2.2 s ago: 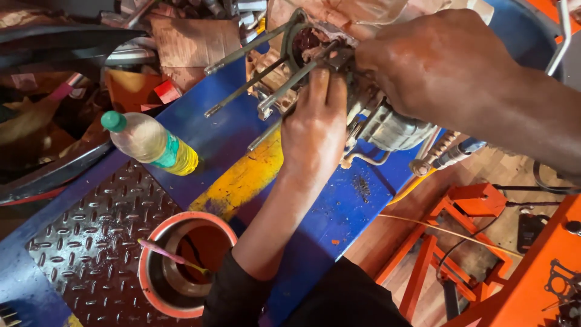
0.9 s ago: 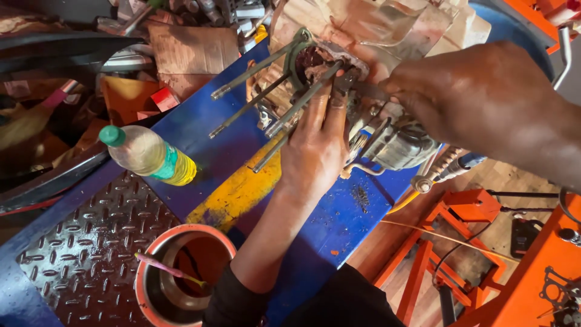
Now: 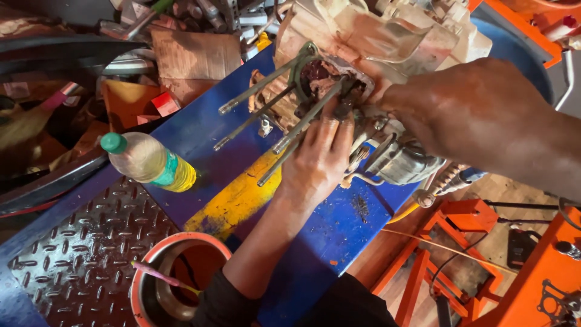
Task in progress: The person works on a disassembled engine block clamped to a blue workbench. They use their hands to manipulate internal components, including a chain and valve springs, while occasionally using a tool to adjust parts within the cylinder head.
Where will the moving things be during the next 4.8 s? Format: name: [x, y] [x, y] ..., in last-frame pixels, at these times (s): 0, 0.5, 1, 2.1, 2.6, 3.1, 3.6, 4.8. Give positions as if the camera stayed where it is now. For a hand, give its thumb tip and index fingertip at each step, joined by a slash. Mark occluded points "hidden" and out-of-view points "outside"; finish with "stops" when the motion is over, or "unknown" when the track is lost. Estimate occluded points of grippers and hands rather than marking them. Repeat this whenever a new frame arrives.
flat metal scraper blade: [371, 111] [366, 109] [363, 113] hidden [358, 133] hidden hidden [353, 145]
dark metal timing chain: [348, 100] [343, 97] [341, 100] [346, 91] [340, 93] [338, 93] [341, 89] [346, 99]
left hand: [344, 128]/[345, 111] [347, 135]/[345, 104] [356, 140]/[344, 107] [331, 145]/[335, 99] [344, 142]/[337, 101] [341, 132]/[334, 96] [352, 117]/[335, 82] [349, 143]/[352, 118]
right hand: [400, 119]/[382, 104] [402, 120]/[375, 101] [403, 112]/[375, 96] [484, 241]/[479, 218] [349, 163]/[356, 164] [344, 146]/[349, 161] [338, 141]/[349, 146] [353, 166]/[362, 156]

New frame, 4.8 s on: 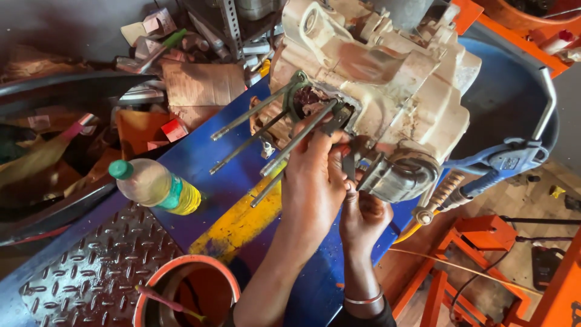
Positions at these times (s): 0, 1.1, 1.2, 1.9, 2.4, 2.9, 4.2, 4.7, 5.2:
flat metal scraper blade: [350, 163] hidden hidden hidden hidden [357, 158] [349, 166] [346, 174] [338, 179]
dark metal timing chain: [338, 120] [328, 126] [327, 124] [322, 131] hidden hidden hidden hidden hidden
left hand: [343, 161]/[344, 137] [349, 142]/[339, 133] [349, 141]/[338, 130] [343, 145]/[331, 140] [352, 146]/[353, 136] [350, 118]/[353, 117] [355, 121]/[361, 115] [364, 120]/[360, 122] [348, 118]/[344, 119]
right hand: [350, 183]/[359, 174] [361, 185]/[382, 176] [360, 186]/[381, 176] [360, 186]/[366, 175] [356, 187]/[359, 182] [355, 179]/[359, 181] [340, 179]/[341, 191] [343, 184]/[333, 192] [339, 189]/[336, 197]

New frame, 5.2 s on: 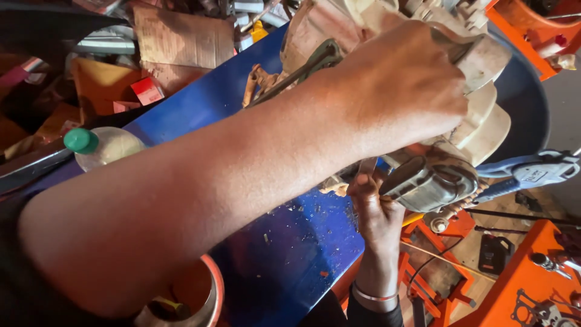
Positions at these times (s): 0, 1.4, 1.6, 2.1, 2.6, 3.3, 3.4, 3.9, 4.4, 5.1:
flat metal scraper blade: [368, 166] [365, 164] [373, 155] [380, 150] [373, 161] [373, 155] hidden hidden hidden hidden
dark metal timing chain: hidden hidden hidden hidden hidden hidden hidden [388, 109] [379, 103] [374, 107]
left hand: [403, 96]/[398, 97] [408, 108]/[395, 109] [408, 98]/[390, 112] [404, 97]/[411, 98] [406, 100]/[392, 107] [403, 109]/[393, 106] [394, 118]/[404, 97] [368, 176]/[388, 138] [367, 167]/[397, 110] [351, 162]/[391, 113]
right hand: [368, 177]/[362, 186] [359, 167]/[355, 173] [362, 167]/[353, 172] [371, 166]/[363, 173] [365, 169]/[363, 175] [369, 167]/[365, 184] [367, 167]/[364, 187] [365, 170]/[362, 174] [366, 160]/[363, 161] [367, 172]/[381, 151]

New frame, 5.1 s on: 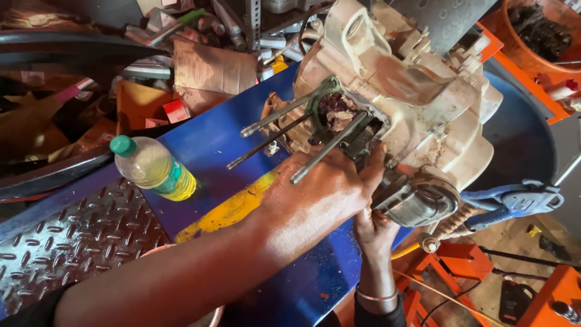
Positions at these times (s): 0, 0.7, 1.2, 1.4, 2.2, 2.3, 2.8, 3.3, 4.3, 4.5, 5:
dark metal timing chain: [360, 141] [367, 131] [361, 146] [369, 152] [360, 144] [360, 142] [360, 144] [359, 145] [359, 143] [361, 145] hidden
left hand: [339, 187]/[375, 147] [337, 175]/[383, 143] [345, 190]/[384, 154] [352, 193]/[391, 159] [342, 185]/[373, 149] [340, 186]/[372, 149] [338, 182]/[373, 151] [344, 188]/[362, 163] [335, 183]/[383, 153] [344, 199]/[360, 168] [393, 124]/[396, 121]
right hand: [363, 200]/[377, 182] [359, 187]/[359, 188] [358, 194]/[357, 196] [363, 191]/[359, 203] [356, 193]/[359, 198] [356, 191]/[359, 199] [355, 193]/[353, 206] [360, 187]/[357, 188] [365, 195]/[362, 202] [363, 191]/[362, 199] [362, 197]/[361, 205]

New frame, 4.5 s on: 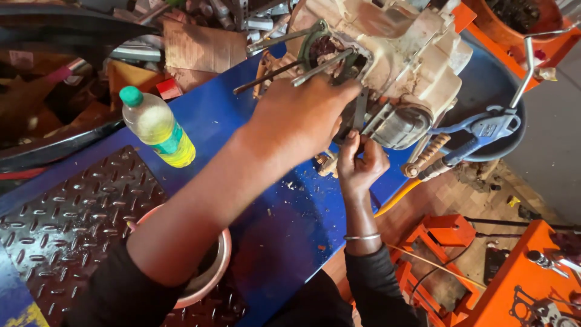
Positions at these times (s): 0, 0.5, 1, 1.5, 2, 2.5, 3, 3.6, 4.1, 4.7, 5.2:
flat metal scraper blade: [360, 112] [358, 116] [358, 111] [362, 113] [355, 122] [358, 118] [361, 114] [356, 113] [361, 112] [354, 112] hidden
left hand: [337, 122]/[349, 93] [376, 51]/[380, 50] [359, 68]/[363, 45] [366, 87]/[351, 30] [348, 83]/[345, 57] [345, 75]/[344, 45] [371, 82]/[361, 8] [355, 84]/[361, 15] [345, 81]/[352, 21] [312, 72]/[315, 34] unknown
right hand: [354, 131]/[353, 141] [353, 133]/[352, 142] [354, 130]/[351, 143] [357, 133]/[355, 139] [355, 132]/[353, 143] [348, 134]/[351, 151] [355, 133]/[353, 153] [356, 131]/[353, 150] [358, 128]/[353, 139] [353, 130]/[357, 152] [355, 142]/[359, 153]

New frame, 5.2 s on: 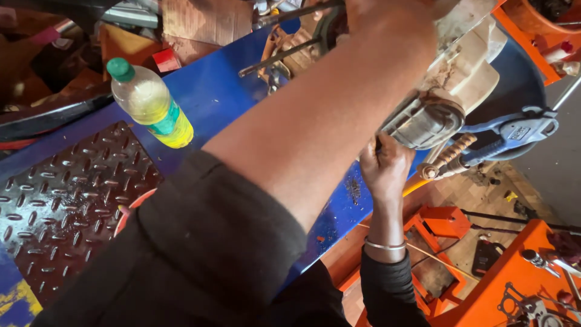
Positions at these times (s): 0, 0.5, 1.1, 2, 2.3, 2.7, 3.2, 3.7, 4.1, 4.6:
flat metal scraper blade: hidden hidden [363, 111] [338, 124] [330, 128] [355, 136] [365, 177] [355, 155] [384, 94] [385, 88]
dark metal timing chain: hidden hidden [359, 90] [393, 49] [411, 28] [367, 69] [328, 106] [340, 73] stops
right hand: [371, 134]/[373, 146] [356, 136]/[364, 132] [356, 131]/[365, 122] [327, 116]/[327, 103] [329, 136]/[323, 138] [363, 142]/[363, 145] [372, 185]/[377, 182] [372, 158]/[384, 151] [401, 76]/[414, 70] [397, 74]/[400, 64]

